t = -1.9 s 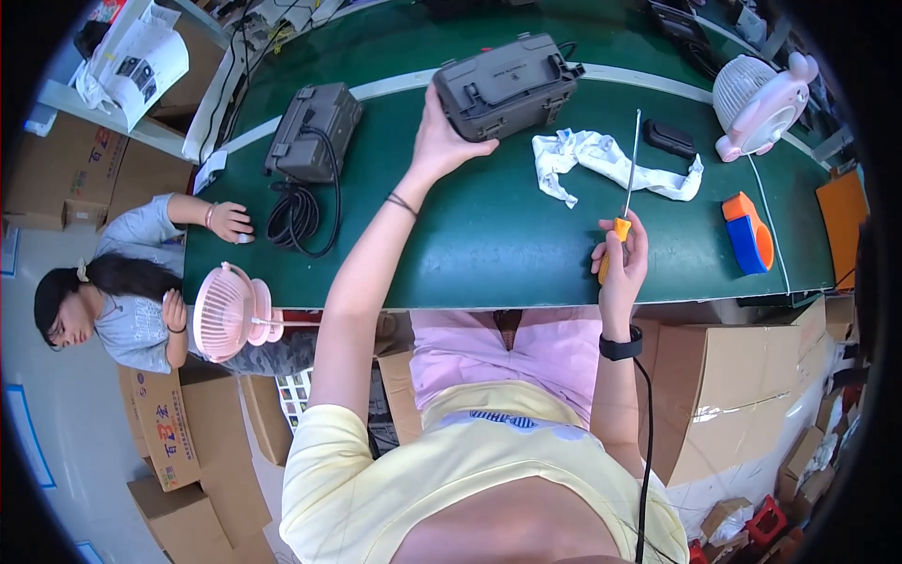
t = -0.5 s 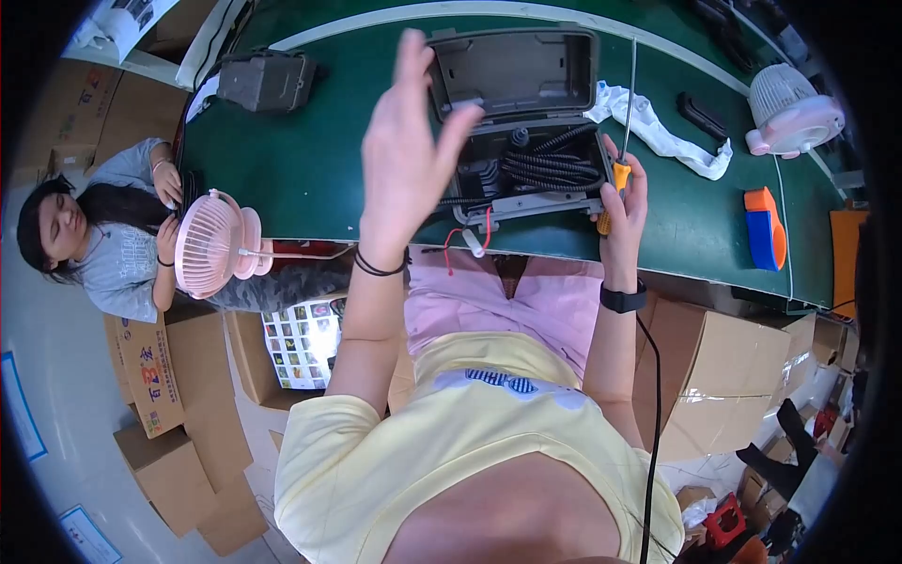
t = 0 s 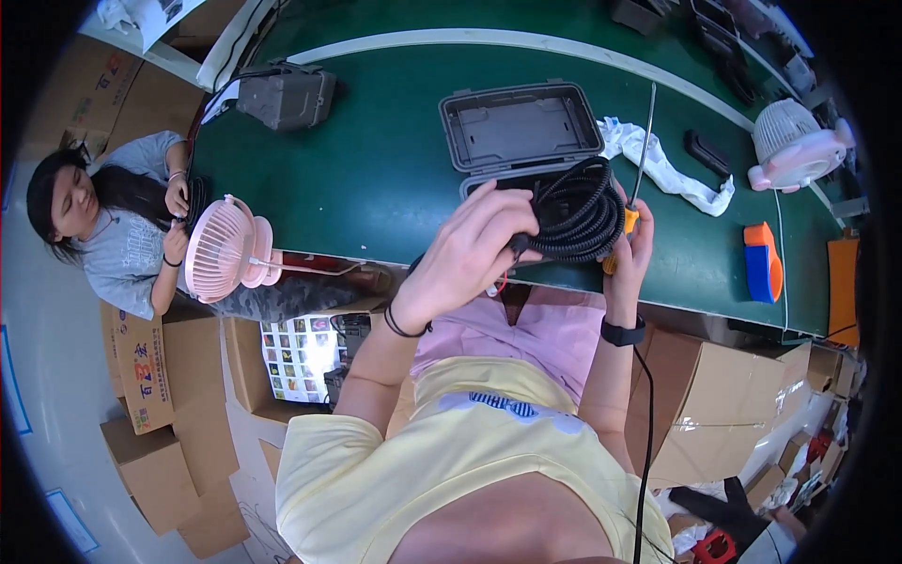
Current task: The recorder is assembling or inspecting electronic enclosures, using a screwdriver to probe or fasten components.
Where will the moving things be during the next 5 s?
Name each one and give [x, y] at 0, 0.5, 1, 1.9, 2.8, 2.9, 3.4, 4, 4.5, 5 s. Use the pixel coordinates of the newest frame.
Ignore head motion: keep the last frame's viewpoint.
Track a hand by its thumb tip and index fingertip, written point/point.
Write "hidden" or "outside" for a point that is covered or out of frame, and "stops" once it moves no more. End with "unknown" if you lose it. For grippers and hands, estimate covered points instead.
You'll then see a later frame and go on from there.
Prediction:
orange-handled screwdriver: [631, 206] [634, 205] [632, 205] [631, 203] [649, 167] [649, 156] [654, 152] [664, 167] [636, 134] [629, 133]
gray hinged plastic enclosure: [527, 162] [539, 173] [539, 173] [538, 173] [547, 212] [543, 207] [546, 194] [536, 209] [522, 187] [517, 186]
coiled black cable: [575, 214] [363, 167] stops
red wire with white fuse holder: [495, 288] [495, 288] [496, 253] [488, 194] [502, 240] [499, 239] [492, 240] [481, 256] [496, 223] hidden
left hand: [531, 254]/[531, 224] [405, 223]/[409, 195] [505, 290]/[534, 283] [487, 206]/[489, 196] [490, 287]/[520, 270] [487, 285]/[524, 267] [489, 281]/[500, 245] [486, 286]/[471, 258] [478, 255]/[466, 222] [489, 234]/[436, 200]
right hand: [612, 228]/[628, 196] [615, 225]/[632, 196] [616, 224]/[631, 197] [616, 223]/[629, 196] [625, 192]/[647, 164] [619, 181]/[643, 152] [618, 170]/[648, 142] [621, 193]/[658, 158] [624, 142]/[629, 125] [622, 142]/[625, 128]

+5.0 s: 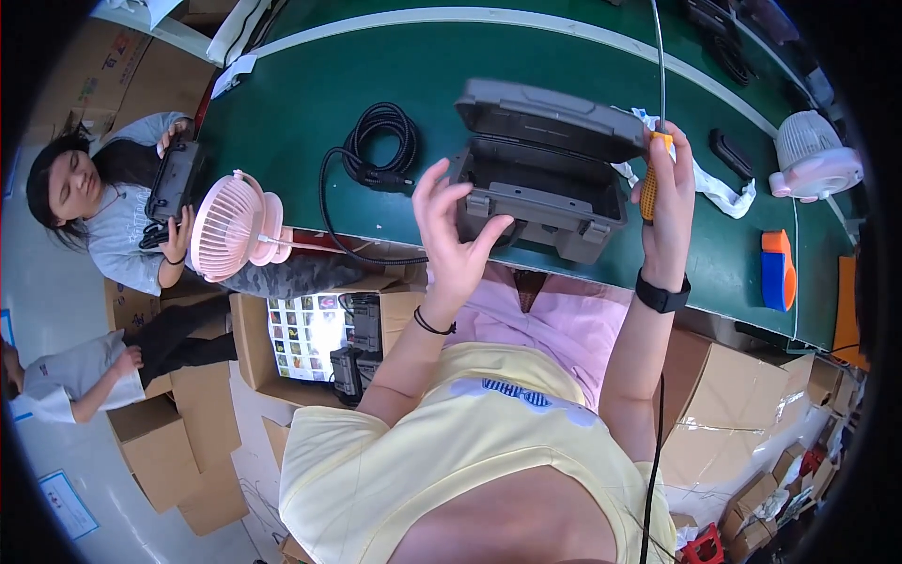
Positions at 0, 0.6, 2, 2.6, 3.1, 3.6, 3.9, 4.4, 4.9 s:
orange-handled screwdriver: [661, 127] [638, 123] [664, 158] [634, 100] [606, 90] [603, 91] stops
gray hinged plastic enclosure: [544, 172] [530, 168] [528, 156] stops
left hand: [512, 219]/[459, 182] [497, 193]/[448, 164] [503, 179]/[465, 144] [494, 161]/[461, 125] [506, 190]/[469, 122] [510, 207]/[472, 138] [511, 208]/[475, 147] [510, 211]/[462, 134] [505, 212]/[441, 110]
right hand: [654, 136]/[656, 121] [614, 153]/[636, 128] [606, 176]/[624, 163] [584, 117]/[620, 108] [573, 102]/[592, 98] [573, 111]/[587, 103] [573, 114]/[587, 103] stops

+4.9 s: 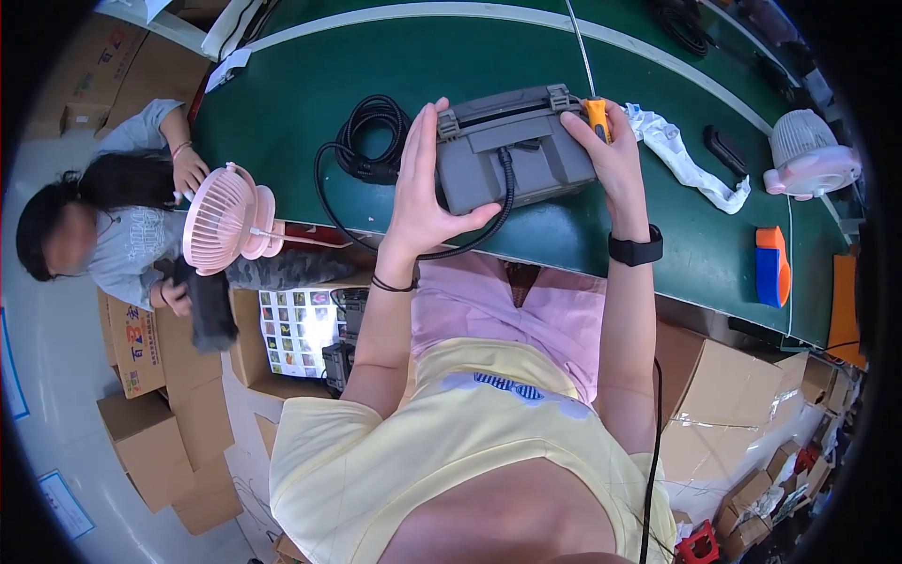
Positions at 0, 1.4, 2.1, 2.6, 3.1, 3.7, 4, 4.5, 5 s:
orange-handled screwdriver: [592, 90] [591, 122] [589, 215] [575, 217] [572, 222] [567, 230] [562, 236] [538, 213] [536, 212]
gray hinged plastic enclosure: [513, 148] [506, 150] [499, 126] [500, 127] [500, 127] [495, 122] [491, 121] stops
left hand: [497, 204]/[433, 102] [491, 194]/[451, 153] [505, 184]/[448, 120] [506, 185]/[449, 121] [502, 184]/[449, 120] [497, 179]/[444, 116] stops
right hand: [562, 112]/[581, 103] [574, 142]/[585, 132] [603, 257]/[607, 224] [597, 260]/[592, 233] [587, 264]/[587, 227] [589, 267]/[575, 235] [580, 273]/[578, 233] [562, 268]/[561, 227] [558, 268]/[556, 223]

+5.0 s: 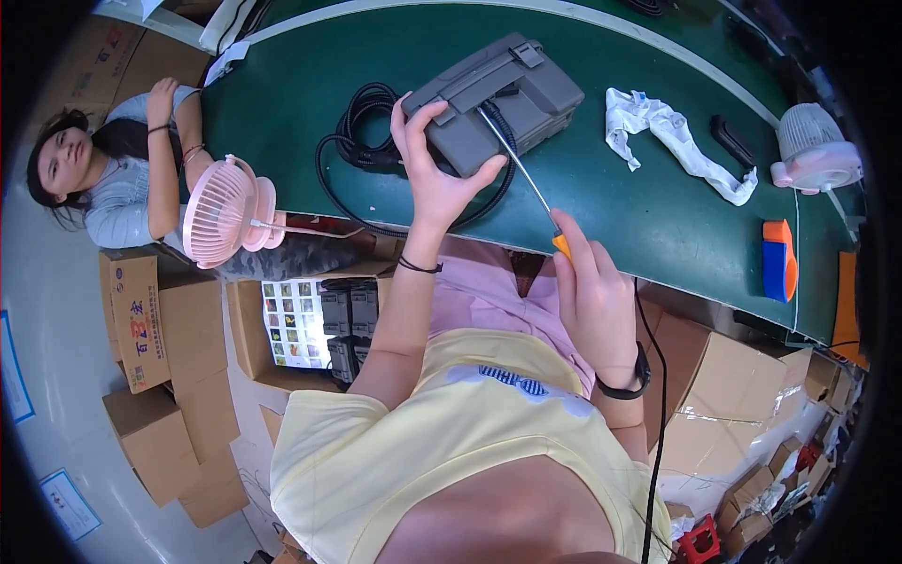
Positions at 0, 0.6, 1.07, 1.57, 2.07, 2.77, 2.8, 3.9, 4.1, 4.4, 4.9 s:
orange-handled screwdriver: [541, 200] [619, 211] [666, 178] [655, 182] [643, 192] [644, 178] [643, 178] [673, 166] [661, 127] [656, 143] [637, 158]
gray hinged plastic enclosure: [490, 104] [486, 102] [501, 101] [361, 29] [314, 15] stops
coiled black cable: [369, 125] [369, 125] [369, 125] [355, 114] [289, 122] [156, 162] stops
gray hinged plastic enclosure: hidden hidden hidden outside outside outside outside [581, 102] [580, 108] [558, 115] [538, 130]
coiled black cable: hidden hidden hidden hidden hidden hidden hidden [566, 135] [566, 135] [566, 135] [523, 185]
left hand: [498, 161]/[440, 104] [475, 155]/[394, 91] [506, 92]/[486, 33] [361, 12]/outside outside [462, 15]/[436, 2] [465, 23]/[438, 9] [512, 121]/[527, 43] [492, 101]/[513, 46] [474, 29]/outside [536, 233]/[570, 192]
right hand: [564, 258]/[562, 212] [629, 253]/[634, 202] [655, 203]/[668, 177] [645, 212]/[657, 186] [635, 222]/[645, 198] [628, 209]/[645, 186] [628, 208]/[645, 186] [648, 177]/[665, 165] [628, 146]/[654, 139] [608, 167]/[647, 150] [596, 171]/[639, 152]

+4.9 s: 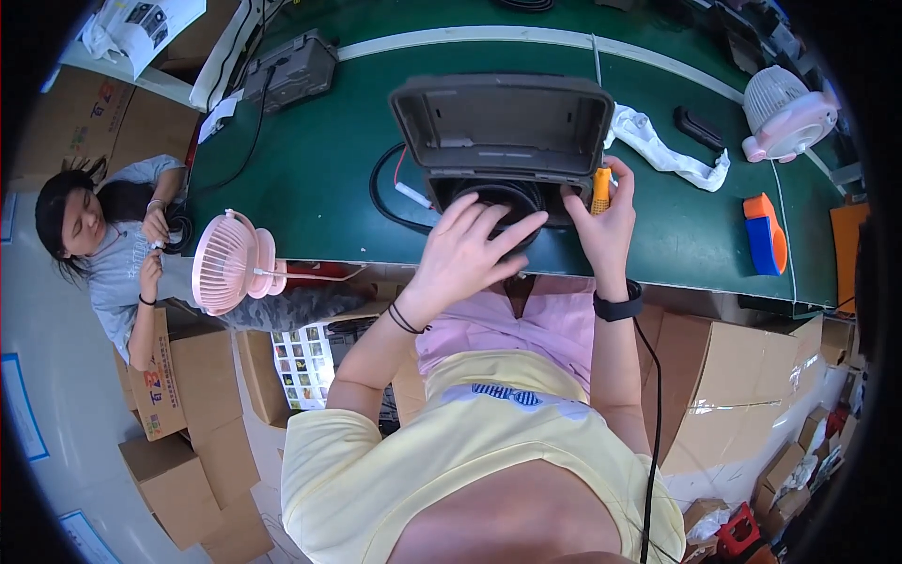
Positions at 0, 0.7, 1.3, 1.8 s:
orange-handled screwdriver: [603, 166] [621, 152] stops
gray hinged plastic enclosure: [505, 158] [529, 152] [521, 163] [514, 166]
coiled black cable: [499, 211] [298, 173] [357, 198] [357, 198]
red wire with white fuse holder: [411, 193] [411, 193] [440, 225] [492, 223]
left hand: [516, 255]/[539, 211] [323, 193]/[282, 176] [465, 250]/[474, 216] [489, 240]/[499, 189]
right hand: [565, 187]/[604, 161] [585, 186]/[620, 159] [584, 187]/[617, 158] [578, 192]/[617, 160]

